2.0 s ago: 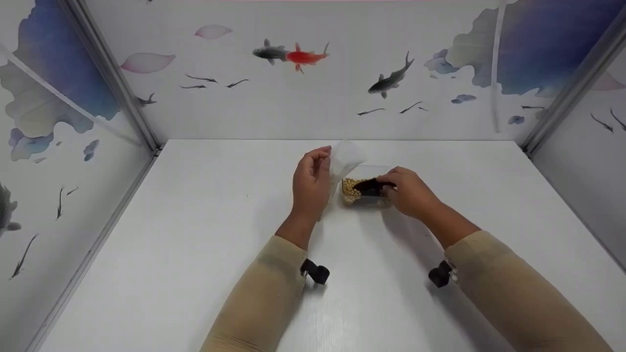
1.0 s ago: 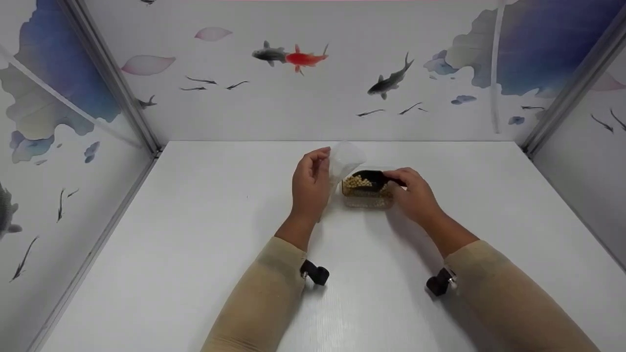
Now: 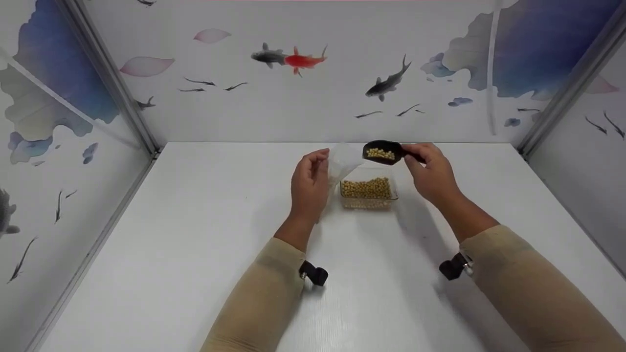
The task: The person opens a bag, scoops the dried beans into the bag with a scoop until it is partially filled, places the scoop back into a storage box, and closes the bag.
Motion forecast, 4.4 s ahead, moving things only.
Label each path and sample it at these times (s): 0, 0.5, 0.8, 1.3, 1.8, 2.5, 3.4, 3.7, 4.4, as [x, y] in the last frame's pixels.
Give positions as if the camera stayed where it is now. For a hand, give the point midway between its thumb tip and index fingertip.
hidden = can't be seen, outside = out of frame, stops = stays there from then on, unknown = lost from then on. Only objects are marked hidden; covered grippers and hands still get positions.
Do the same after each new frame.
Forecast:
black plastic scoop: [385, 152] [379, 145] [376, 148] [375, 149] [384, 146] [386, 170] [378, 181] [371, 183] [362, 184]
right hand: [407, 154] [401, 143] [396, 147] [396, 147] [405, 146] [405, 168] [394, 178] [387, 179] [378, 181]

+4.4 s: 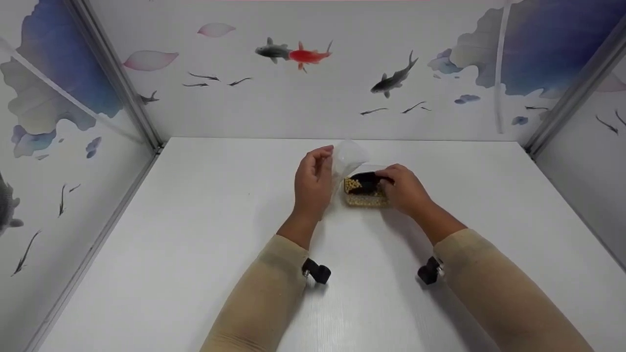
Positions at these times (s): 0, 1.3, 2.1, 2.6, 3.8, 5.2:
black plastic scoop: [366, 182] [383, 162] [381, 147] [381, 148] [394, 174] [374, 188]
right hand: [382, 179] [404, 163] [403, 146] [400, 147] [415, 173] [389, 187]

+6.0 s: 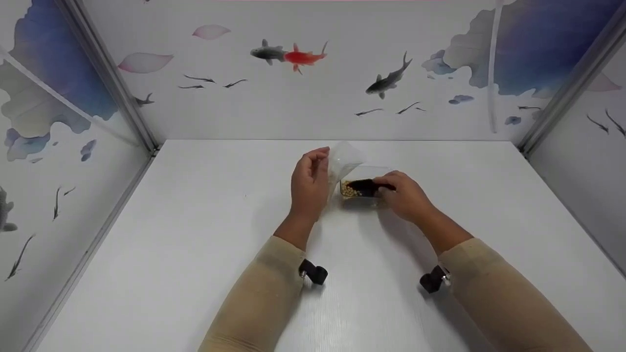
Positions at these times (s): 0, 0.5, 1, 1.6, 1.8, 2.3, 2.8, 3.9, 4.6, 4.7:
black plastic scoop: [364, 188] [366, 182] [374, 173] [383, 146] [381, 144] [376, 146] [377, 146] [385, 170] [375, 181] [372, 182]
right hand: [381, 186] [386, 181] [394, 172] [406, 148] [402, 145] [397, 144] [398, 144] [403, 168] [391, 176] [388, 177]

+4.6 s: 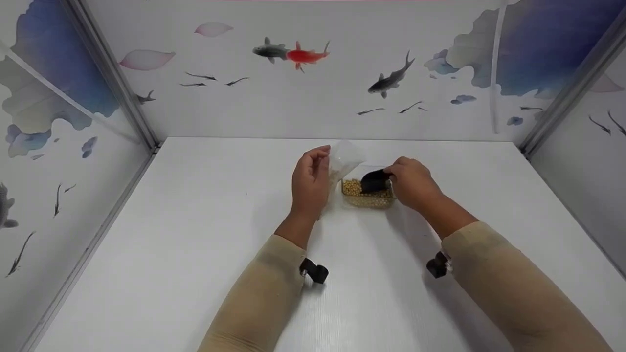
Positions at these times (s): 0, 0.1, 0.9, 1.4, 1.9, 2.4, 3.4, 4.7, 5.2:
black plastic scoop: [377, 181] [374, 181] [363, 180] [369, 175] [378, 162] [381, 142] [380, 146] [366, 188] [364, 188]
right hand: [393, 176] [390, 177] [380, 178] [389, 174] [398, 162] [404, 144] [400, 146] [385, 187] [376, 177]

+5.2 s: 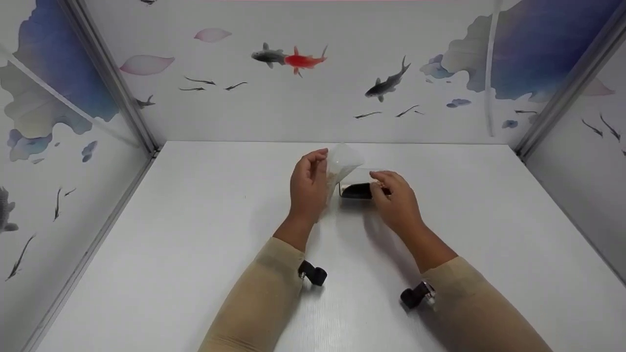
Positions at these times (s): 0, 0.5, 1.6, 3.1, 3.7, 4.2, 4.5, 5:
black plastic scoop: [361, 191] [380, 200] stops
translucent plastic zip bag: [335, 176] [331, 181] [325, 194] [314, 207] stops
left hand: [330, 160] [329, 163] [320, 159] [306, 186] [301, 184] [301, 186] [301, 185] [309, 189]
right hand: [373, 180] [350, 173] [339, 181] [339, 186] [344, 185] [345, 187] [345, 186] [338, 189]

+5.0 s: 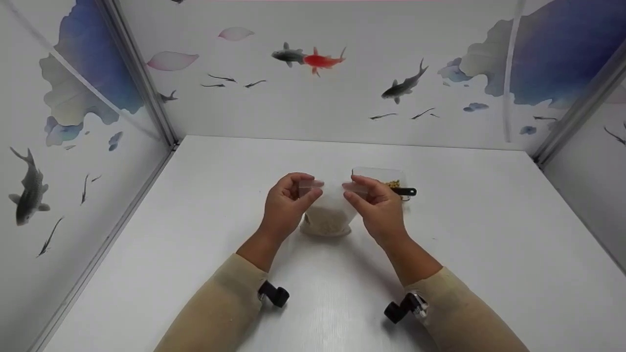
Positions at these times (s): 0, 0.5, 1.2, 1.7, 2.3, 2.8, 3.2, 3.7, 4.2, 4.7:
left hand: [323, 185] [323, 187] [324, 189] [325, 187] [334, 191] [334, 195] [335, 194] [326, 185] [315, 180] [311, 177]
right hand: [352, 186] [352, 187] [351, 191] [350, 192] [344, 194] [342, 197] [341, 197] [350, 187] [361, 183] [363, 180]

